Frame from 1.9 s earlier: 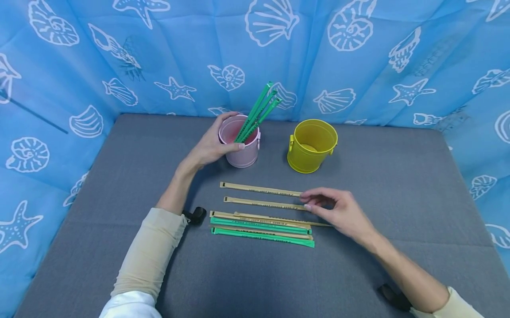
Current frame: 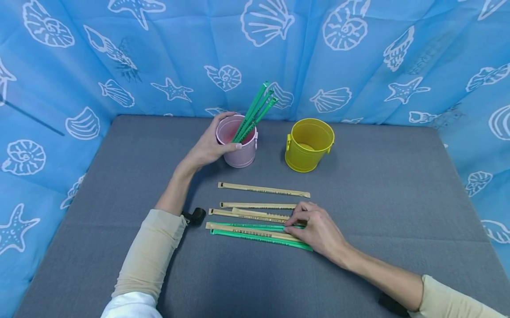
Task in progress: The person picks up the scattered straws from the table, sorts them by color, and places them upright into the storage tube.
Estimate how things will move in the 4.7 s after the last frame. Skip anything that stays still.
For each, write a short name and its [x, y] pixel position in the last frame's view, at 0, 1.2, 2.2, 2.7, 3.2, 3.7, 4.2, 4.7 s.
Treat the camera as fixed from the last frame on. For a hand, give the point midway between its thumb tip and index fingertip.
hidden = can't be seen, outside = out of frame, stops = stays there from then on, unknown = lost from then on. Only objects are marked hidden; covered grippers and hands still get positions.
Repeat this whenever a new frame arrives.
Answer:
green wrapped straw: [259, 227] [274, 177] [286, 139] [274, 137] [269, 128] [260, 123] [255, 125] [254, 126]
right hand: [289, 230] [310, 185] [316, 141] [304, 135] [292, 118] [279, 109] [273, 109] [271, 110]

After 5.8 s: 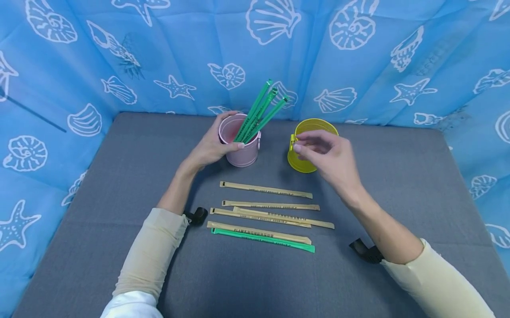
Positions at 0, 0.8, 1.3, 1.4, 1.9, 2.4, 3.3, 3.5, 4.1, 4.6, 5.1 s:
green wrapped straw: [264, 238] [264, 238] [264, 238] [264, 238] [264, 238] [262, 239] [265, 233] [266, 221] [276, 181] [293, 157] [295, 133]
right hand: [302, 142] [308, 194] [302, 220] [300, 224] [292, 242] [289, 248] [293, 238] [293, 229] [309, 190] [321, 164] [321, 135]

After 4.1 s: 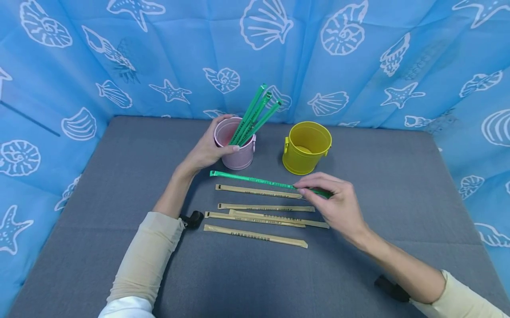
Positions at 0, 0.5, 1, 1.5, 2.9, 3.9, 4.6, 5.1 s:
green wrapped straw: [270, 183] [287, 159] [288, 136] [279, 132] [260, 121] [252, 119] stops
left hand: [240, 132] [240, 132] [240, 132] [240, 132] [240, 132] [239, 132] [235, 134] [224, 151]
right hand: [303, 191] [314, 165] [314, 137] [302, 131] [274, 111] [268, 120] [287, 126] [312, 127]

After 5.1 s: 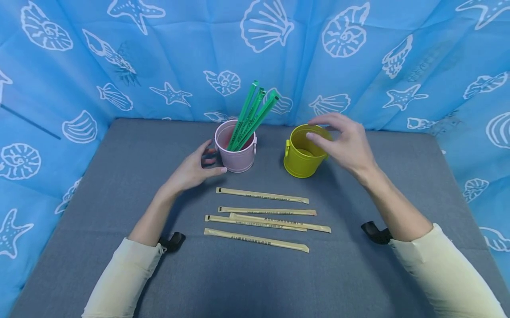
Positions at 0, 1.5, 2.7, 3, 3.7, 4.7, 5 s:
tan paper-wrapped straw: [262, 195] [262, 195] [259, 190] [260, 187] [266, 156] [279, 138] [287, 138]
left hand: [225, 154] [239, 193] [238, 185] [235, 176] [234, 145] [260, 127] [269, 127]
right hand: [313, 130] [321, 139] stops

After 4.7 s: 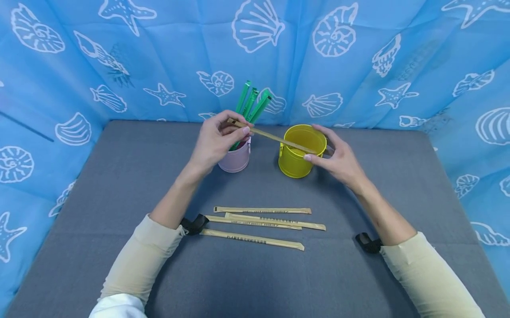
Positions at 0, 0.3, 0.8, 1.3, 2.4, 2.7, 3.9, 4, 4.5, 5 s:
tan paper-wrapped straw: [273, 137] [281, 138] [290, 144] stops
tan paper-wrapped straw: [262, 210] [262, 210] [262, 210] [262, 210] [262, 210] [263, 210] [268, 202] [268, 201] [271, 196] [271, 184]
left hand: [253, 127] [261, 126] [260, 132] [250, 153] [238, 202] [238, 207] [243, 201] [244, 199] [248, 186] [247, 166]

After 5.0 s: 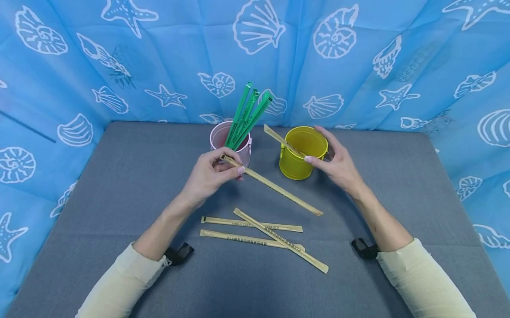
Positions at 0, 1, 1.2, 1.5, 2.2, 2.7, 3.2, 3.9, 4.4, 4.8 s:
tan paper-wrapped straw: [272, 185] [272, 127] [275, 130] [280, 131] [277, 134] [282, 137] stops
left hand: [247, 167] [244, 114] [250, 116] [256, 119] [259, 123] [274, 125] [276, 137] [270, 185] [260, 208] [257, 220]

